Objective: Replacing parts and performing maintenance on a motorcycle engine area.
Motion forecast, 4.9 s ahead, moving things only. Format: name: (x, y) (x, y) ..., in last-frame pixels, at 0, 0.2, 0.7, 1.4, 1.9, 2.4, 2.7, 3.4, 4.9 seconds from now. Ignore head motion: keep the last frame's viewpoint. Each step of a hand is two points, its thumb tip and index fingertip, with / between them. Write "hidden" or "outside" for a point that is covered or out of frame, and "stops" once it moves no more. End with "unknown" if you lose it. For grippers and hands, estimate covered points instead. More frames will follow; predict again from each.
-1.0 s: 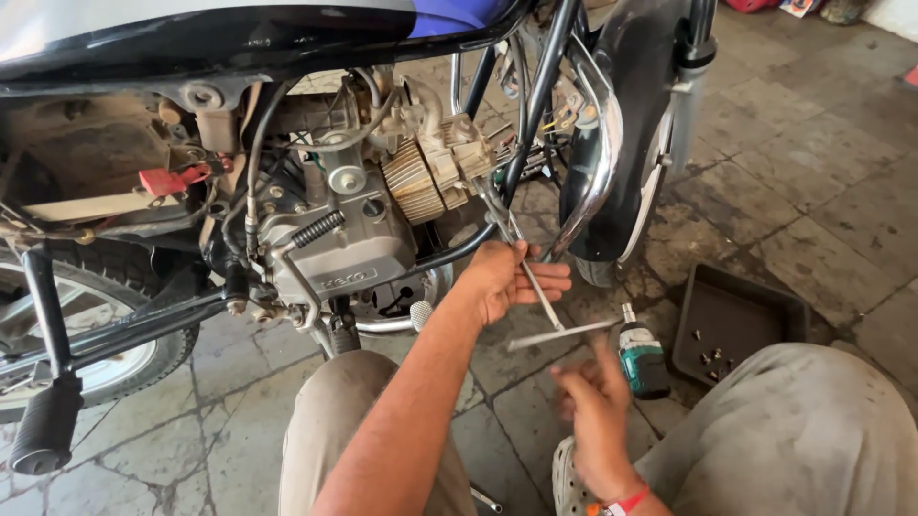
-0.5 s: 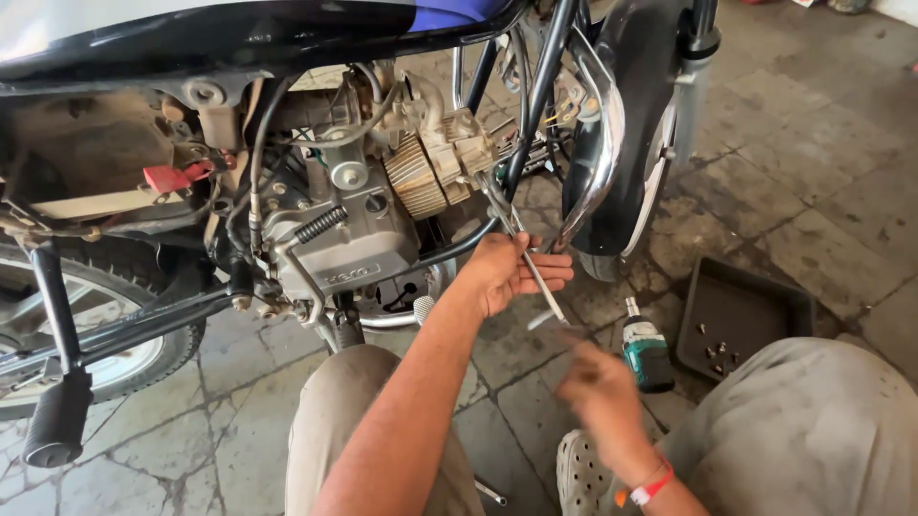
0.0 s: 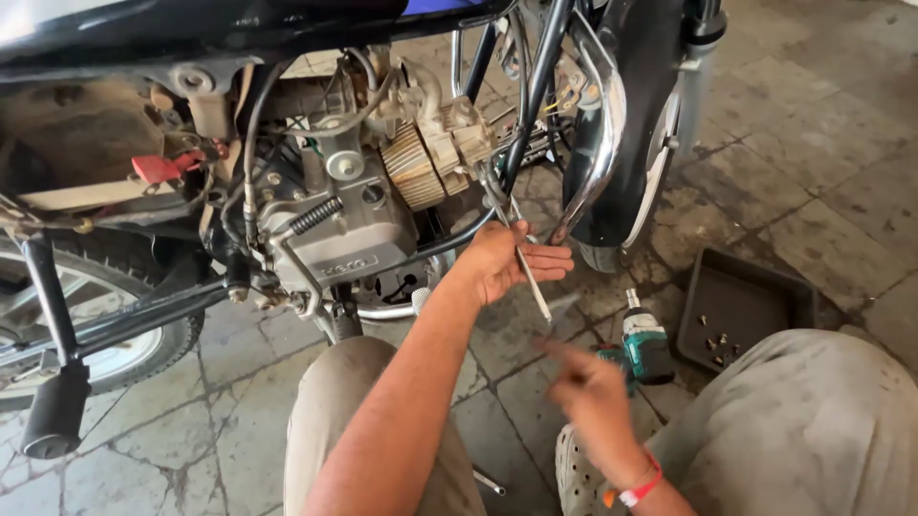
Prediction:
T-handle socket wrench: (528, 272) (526, 273) (524, 270) (526, 272) (528, 276) (523, 270) (521, 270) (527, 317) (487, 380)
silver combination spanner: (486, 482) (486, 482) (486, 482) (486, 482) (486, 482) (486, 482) (486, 482) (486, 482) (384, 453)
left hand: (521, 215)/(541, 236) (519, 216)/(545, 243) (516, 209)/(538, 235) (516, 211)/(534, 235) (516, 206)/(531, 230) (515, 203)/(531, 225) (510, 200)/(526, 220) (527, 254)/(518, 271) unknown
right hand: (559, 385)/(549, 344) (548, 392)/(543, 325) (540, 391)/(536, 327) (550, 387)/(554, 367) (547, 384)/(561, 327) (520, 391)/(562, 406) (504, 358)/(547, 374) (531, 387)/(522, 396) (424, 467)/(427, 447)

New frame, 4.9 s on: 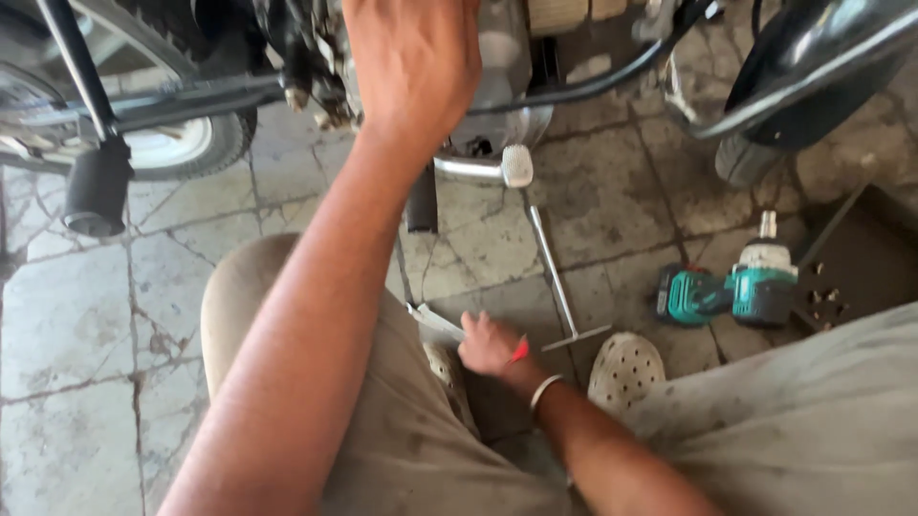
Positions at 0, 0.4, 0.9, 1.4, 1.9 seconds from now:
T-handle socket wrench: (555, 280) (555, 280) (555, 280) (557, 277) (579, 205)
silver combination spanner: (442, 324) (452, 315) (587, 217) (594, 154) (594, 154)
right hand: (467, 344)/(473, 327) (471, 340)/(475, 337) (576, 253)/(585, 261) (554, 280)/(566, 277) (566, 229)/(578, 224)

